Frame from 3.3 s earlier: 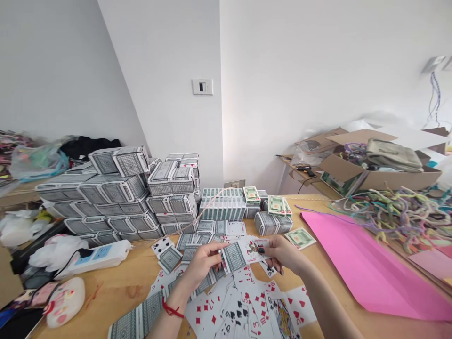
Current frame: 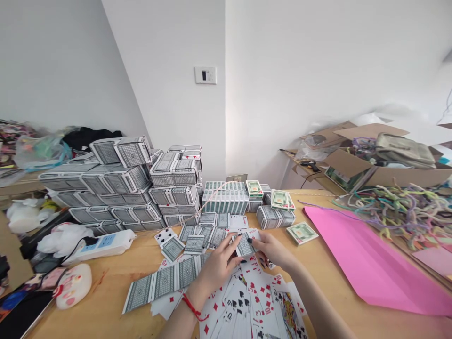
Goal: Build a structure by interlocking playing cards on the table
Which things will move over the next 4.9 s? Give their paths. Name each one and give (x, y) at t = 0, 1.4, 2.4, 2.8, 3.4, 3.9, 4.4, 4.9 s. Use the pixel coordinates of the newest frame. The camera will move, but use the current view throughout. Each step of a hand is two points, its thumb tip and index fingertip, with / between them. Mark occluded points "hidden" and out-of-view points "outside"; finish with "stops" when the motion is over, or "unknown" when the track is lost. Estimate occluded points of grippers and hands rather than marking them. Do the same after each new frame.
chain of interlocked playing cards: (185, 273) (187, 273) (188, 271) (189, 271) (192, 273) (205, 268) (211, 237) (206, 247)
joker playing card: (249, 242) (249, 239) (243, 244) (244, 247) (243, 248) (249, 243) (256, 229) (246, 241)
left hand: (240, 258)/(242, 237) (235, 258)/(237, 238) (238, 260)/(240, 242) (240, 263)/(239, 244) (238, 265)/(230, 229) (193, 287)/(197, 270) (201, 248)/(203, 251) (204, 252)/(202, 233)
right hand: (250, 241)/(254, 245) (250, 231)/(243, 237) (244, 235)/(242, 246) (247, 235)/(245, 248) (250, 235)/(247, 247) (251, 243)/(253, 245) (263, 233)/(264, 237) (255, 245)/(253, 247)

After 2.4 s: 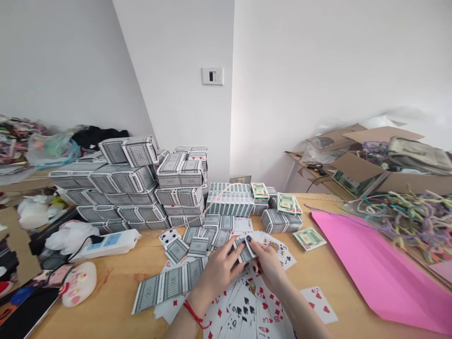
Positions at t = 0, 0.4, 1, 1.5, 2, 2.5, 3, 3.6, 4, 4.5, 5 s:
chain of interlocked playing cards: (192, 274) (193, 274) (196, 276) (210, 271) (216, 239) (210, 250) (211, 253) (210, 264) (214, 269) (217, 270) (222, 271)
joker playing card: (249, 248) (250, 251) (249, 252) (255, 248) (263, 234) (251, 245) (251, 244) (247, 238) hidden hidden hidden
left hand: (243, 265)/(246, 245) (245, 268)/(245, 248) (243, 269)/(235, 232) (197, 290)/(201, 273) (205, 251)/(208, 253) (209, 254)/(207, 235) (215, 237)/(211, 223) (211, 252)/(218, 223) (210, 249)/(222, 231) (214, 248)/(224, 236) (218, 246)/(225, 242)
right hand: (250, 239)/(247, 250) (253, 239)/(251, 253) (256, 239)/(253, 251) (258, 248)/(259, 249) (270, 238)/(270, 242) (260, 249)/(259, 252) (250, 258)/(257, 274) (253, 290)/(244, 299) (259, 273)/(250, 272) (251, 267)/(246, 254) (245, 257)/(243, 261)

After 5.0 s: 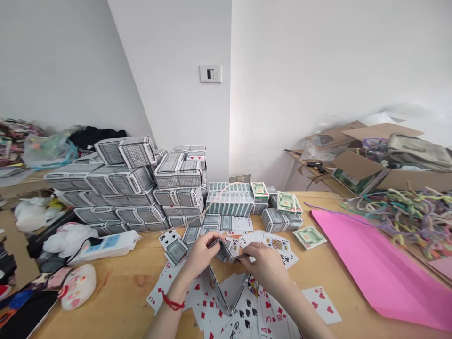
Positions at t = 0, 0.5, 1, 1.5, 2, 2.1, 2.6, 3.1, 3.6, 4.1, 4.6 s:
chain of interlocked playing cards: (222, 271) (223, 274) (224, 281) (226, 284) (224, 281) (221, 279) (216, 277) (217, 277) (223, 286) (219, 292) (219, 291)
left hand: (218, 246)/(225, 242) (220, 244)/(226, 241) (227, 247)/(231, 247) (229, 249)/(235, 250) (223, 249)/(229, 246) (218, 246)/(225, 241) (193, 259)/(204, 245) (211, 241)/(215, 221) (231, 260)/(241, 243) (219, 249)/(226, 241) (219, 255)/(228, 230)
right hand: (245, 257)/(243, 260) (245, 257)/(248, 265) (239, 267)/(243, 273) (240, 269)/(242, 280) (238, 267)/(238, 271) (236, 268)/(236, 262) (254, 243)/(250, 249) (253, 238)/(250, 241) (257, 240)/(259, 242) (253, 248)/(255, 247) (247, 249)/(247, 246)

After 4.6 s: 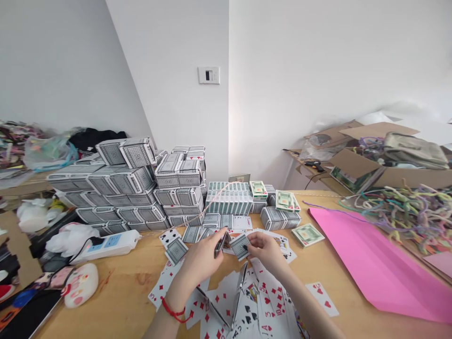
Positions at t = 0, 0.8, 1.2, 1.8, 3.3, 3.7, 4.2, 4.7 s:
left hand: (219, 252)/(227, 228) (216, 239)/(221, 232) (217, 239)/(224, 236) (219, 239)/(226, 236) (219, 248)/(233, 241) (219, 245)/(221, 243) (218, 244)/(220, 252) (224, 247)/(227, 254)
right hand: (247, 246)/(246, 244) (244, 248)/(247, 250) (245, 249)/(246, 250) (246, 247)/(247, 247) (247, 248)/(240, 248) (244, 251)/(238, 249) (238, 259)/(237, 262) (236, 267)/(234, 259)

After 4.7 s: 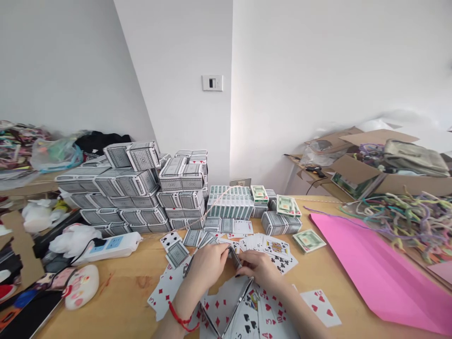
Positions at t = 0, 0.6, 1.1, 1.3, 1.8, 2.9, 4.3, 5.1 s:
chain of interlocked playing cards: (220, 292) (214, 283) (215, 283) (216, 283) (215, 288) (215, 288) (216, 292) (218, 294)
face playing card: hidden (249, 244) (268, 247) (268, 246) (261, 241) (256, 238) (243, 251) (241, 257)
left hand: (225, 251)/(228, 258) (197, 260)/(207, 247) (202, 256)/(212, 254) (200, 260)/(206, 263) (221, 257)/(231, 240) (215, 246)/(225, 244) (217, 248)/(225, 245) (214, 249)/(216, 255)
right hand: (237, 272)/(235, 264) (256, 247)/(250, 248) (277, 252)/(271, 241) (271, 252)/(269, 240) (263, 243)/(260, 250) (257, 241)/(261, 255) (251, 254)/(248, 255) (247, 259)/(248, 271)

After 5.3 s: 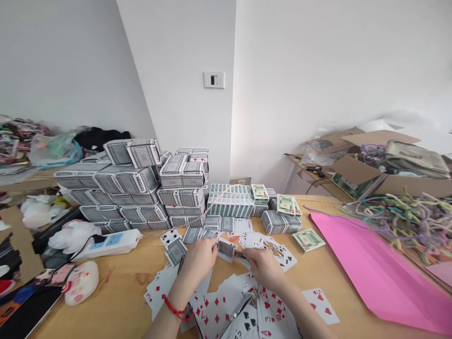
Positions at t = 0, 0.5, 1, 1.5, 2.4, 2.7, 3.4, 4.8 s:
left hand: (214, 247)/(215, 253) (213, 247)/(214, 255) (213, 246)/(214, 255) (213, 248)/(214, 257) (215, 245)/(219, 249) (221, 249)/(226, 251) (220, 252)/(226, 253) (225, 253)/(234, 261)
right hand: (251, 257)/(249, 267) (248, 256)/(247, 268) (246, 258)/(247, 271) (244, 259)/(246, 272) (252, 253)/(243, 254) (245, 256)/(241, 264) (245, 259)/(243, 263) (235, 270)/(241, 270)

